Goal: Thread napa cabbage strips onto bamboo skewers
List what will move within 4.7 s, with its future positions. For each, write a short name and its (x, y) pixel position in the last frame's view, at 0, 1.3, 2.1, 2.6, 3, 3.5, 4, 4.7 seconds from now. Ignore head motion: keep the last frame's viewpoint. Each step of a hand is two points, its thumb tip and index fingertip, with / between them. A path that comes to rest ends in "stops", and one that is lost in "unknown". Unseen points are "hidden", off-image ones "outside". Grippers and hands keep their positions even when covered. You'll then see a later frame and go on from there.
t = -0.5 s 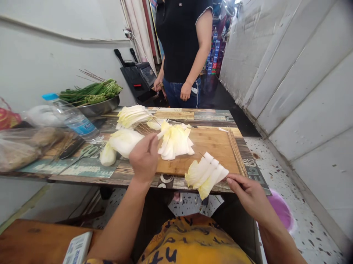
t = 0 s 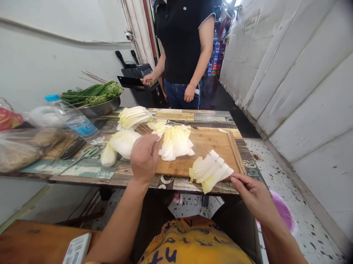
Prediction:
bamboo skewer loaded with cabbage strips: (212, 170) (211, 173) (208, 185) (207, 184) (207, 185) (206, 188) (204, 190) (204, 180)
napa cabbage strip: (160, 135) (160, 138) (180, 169) (182, 172) (181, 172) (182, 172) (182, 177) (188, 170)
left hand: (157, 143)/(160, 138) (151, 144)/(149, 144) (184, 160)/(185, 162) (186, 162)/(187, 164) (186, 163)/(186, 165) (190, 164)/(190, 166) (193, 168)/(193, 168) (184, 160)/(187, 159)
right hand: (231, 178)/(223, 176) (230, 183)/(222, 179) (228, 191)/(217, 187) (228, 190)/(217, 186) (228, 191)/(217, 186) (227, 192)/(217, 190) (225, 193)/(214, 191) (224, 187)/(215, 186)

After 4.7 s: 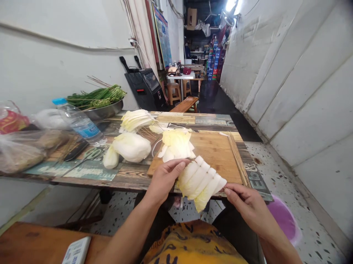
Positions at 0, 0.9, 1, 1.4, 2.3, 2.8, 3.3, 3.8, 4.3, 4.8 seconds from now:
bamboo skewer loaded with cabbage strips: (205, 183) (156, 115) (146, 112) (125, 116) (137, 118) stops
napa cabbage strip: (189, 173) (150, 106) (140, 105) hidden hidden hidden hidden hidden hidden hidden
bamboo skewer: hidden hidden hidden hidden hidden (241, 155) (238, 131) (219, 168) (211, 176) (211, 174)
napa cabbage strip: hidden hidden hidden hidden hidden hidden hidden hidden (168, 151) (168, 167)
left hand: (186, 163)/(189, 162) (176, 164)/(176, 175) (176, 166)/(176, 175) (179, 168)/(177, 174) (177, 166)/(173, 177) (178, 166)/(173, 176) (173, 156)/(180, 152) (173, 159)/(182, 150) (172, 164)/(174, 158) (165, 170)/(169, 161)
right hand: (225, 190)/(216, 189) (172, 116)/(173, 122) (159, 112)/(160, 116) (133, 115)/(136, 112) (239, 159)/(241, 157) (239, 153)/(241, 152) (240, 147)/(238, 149) (227, 180)/(220, 173) (221, 184)/(212, 179) (219, 188)/(211, 181)

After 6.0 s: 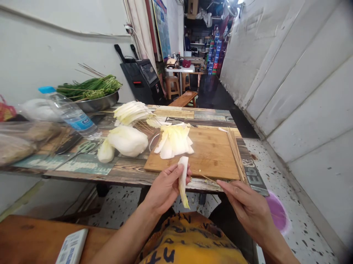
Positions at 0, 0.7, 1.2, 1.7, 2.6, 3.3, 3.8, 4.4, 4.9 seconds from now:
bamboo skewer: (208, 179) (208, 179) (209, 181) (208, 180) (204, 165) (202, 161) (202, 166) (195, 174) (197, 170)
napa cabbage strip: (183, 180) (184, 181) (186, 181) (187, 180) (210, 184) (209, 182) (209, 183) (206, 188) (210, 187)
napa cabbage strip: hidden hidden hidden hidden hidden (161, 143) (162, 159) (166, 160) (168, 163)
left hand: (187, 165)/(189, 167) (188, 168)/(191, 172) (192, 171)/(194, 178) (193, 172)/(196, 181) (182, 164)/(187, 160) (159, 148)/(162, 146) (166, 160)/(164, 160) (172, 164)/(168, 164) (168, 154)/(175, 154)
right hand: (228, 192)/(215, 182) (227, 192)/(214, 183) (230, 194)/(217, 184) (226, 192)/(213, 183) (226, 186)/(219, 183) (225, 185)/(219, 181) (225, 188)/(218, 183) (221, 191)/(213, 186) (226, 192)/(217, 185)

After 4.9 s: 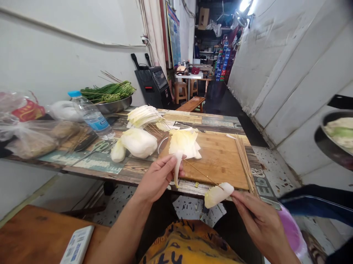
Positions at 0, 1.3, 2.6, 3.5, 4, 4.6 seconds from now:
bamboo skewer: (205, 176) (206, 178) (215, 167) (211, 173) (209, 176) (209, 177)
napa cabbage strip: (218, 194) (218, 203) (225, 190) (222, 196) stops
napa cabbage strip: (178, 167) (180, 169) (220, 184) (217, 188) stops
broad napa cabbage strip: hidden hidden (175, 150) (179, 166) (177, 178) (175, 179)
left hand: (179, 158)/(185, 159) (184, 162)/(186, 172) (173, 153)/(178, 152) (183, 155)/(182, 156) (182, 156)/(185, 157) (183, 156)/(185, 161)
right hand: (236, 201)/(226, 193) (237, 204)/(226, 194) (239, 194)/(233, 190) (237, 198)/(226, 191) (237, 200)/(227, 193) (238, 201)/(227, 195)

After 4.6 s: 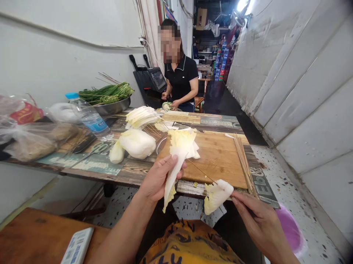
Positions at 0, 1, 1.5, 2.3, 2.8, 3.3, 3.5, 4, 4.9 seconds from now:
bamboo skewer: (207, 177) (209, 176) (208, 174) (205, 180) (215, 172) (216, 172) (213, 174) (211, 175) (212, 179)
napa cabbage strip: (220, 197) (222, 206) (217, 201) (218, 217) (223, 198) (224, 198) (223, 201) (222, 201) (225, 211)
napa cabbage strip: (214, 191) (216, 193) (211, 189) (214, 204) (218, 190) (219, 190) hidden hidden hidden
broad napa cabbage strip: (173, 180) (177, 174) (187, 177) (199, 201) (207, 183) (207, 182) (206, 184) (206, 185) (208, 194)
napa cabbage strip: hidden hidden hidden hidden (177, 148) (174, 143) (179, 162) (179, 172) (183, 171)
left hand: (180, 156)/(183, 161) (186, 160)/(188, 168) (195, 166)/(196, 176) (211, 186)/(209, 198) (179, 160)/(188, 149) (173, 138)/(178, 135) (180, 148)/(185, 153) (185, 156)/(187, 159) (192, 162)/(193, 171)
right hand: (236, 201)/(226, 195) (237, 200)/(226, 192) (232, 195)/(221, 187) (232, 203)/(221, 195) (238, 196)/(229, 188) (239, 198)/(231, 190) (240, 200)/(229, 191) (237, 199)/(227, 190) (240, 204)/(228, 195)

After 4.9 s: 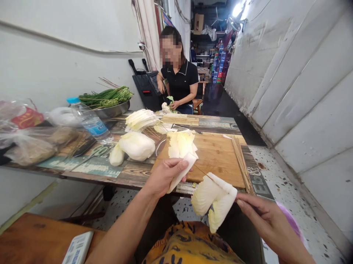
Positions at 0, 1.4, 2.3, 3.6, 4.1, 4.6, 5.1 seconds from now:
napa cabbage strip: (223, 209) (218, 202) (223, 204) (227, 210) (221, 206) (232, 212) (228, 208)
broad napa cabbage strip: (206, 193) (203, 188) (205, 189) (208, 194) (202, 192) (212, 197) (210, 195)
napa cabbage strip: (182, 171) (194, 176) (179, 176) (180, 174) (190, 177) (177, 178) (179, 178)
left hand: (190, 162)/(191, 171) (200, 171)/(202, 175) (183, 161)/(183, 165) (186, 167)/(187, 172) (196, 173)/(198, 179) (181, 161)/(181, 167) (185, 165)/(185, 169)
right hand: (237, 202)/(226, 194) (232, 195)/(221, 187) (237, 199)/(225, 190) (242, 205)/(229, 193) (235, 197)/(222, 189) (248, 205)/(236, 195) (241, 203)/(230, 193)

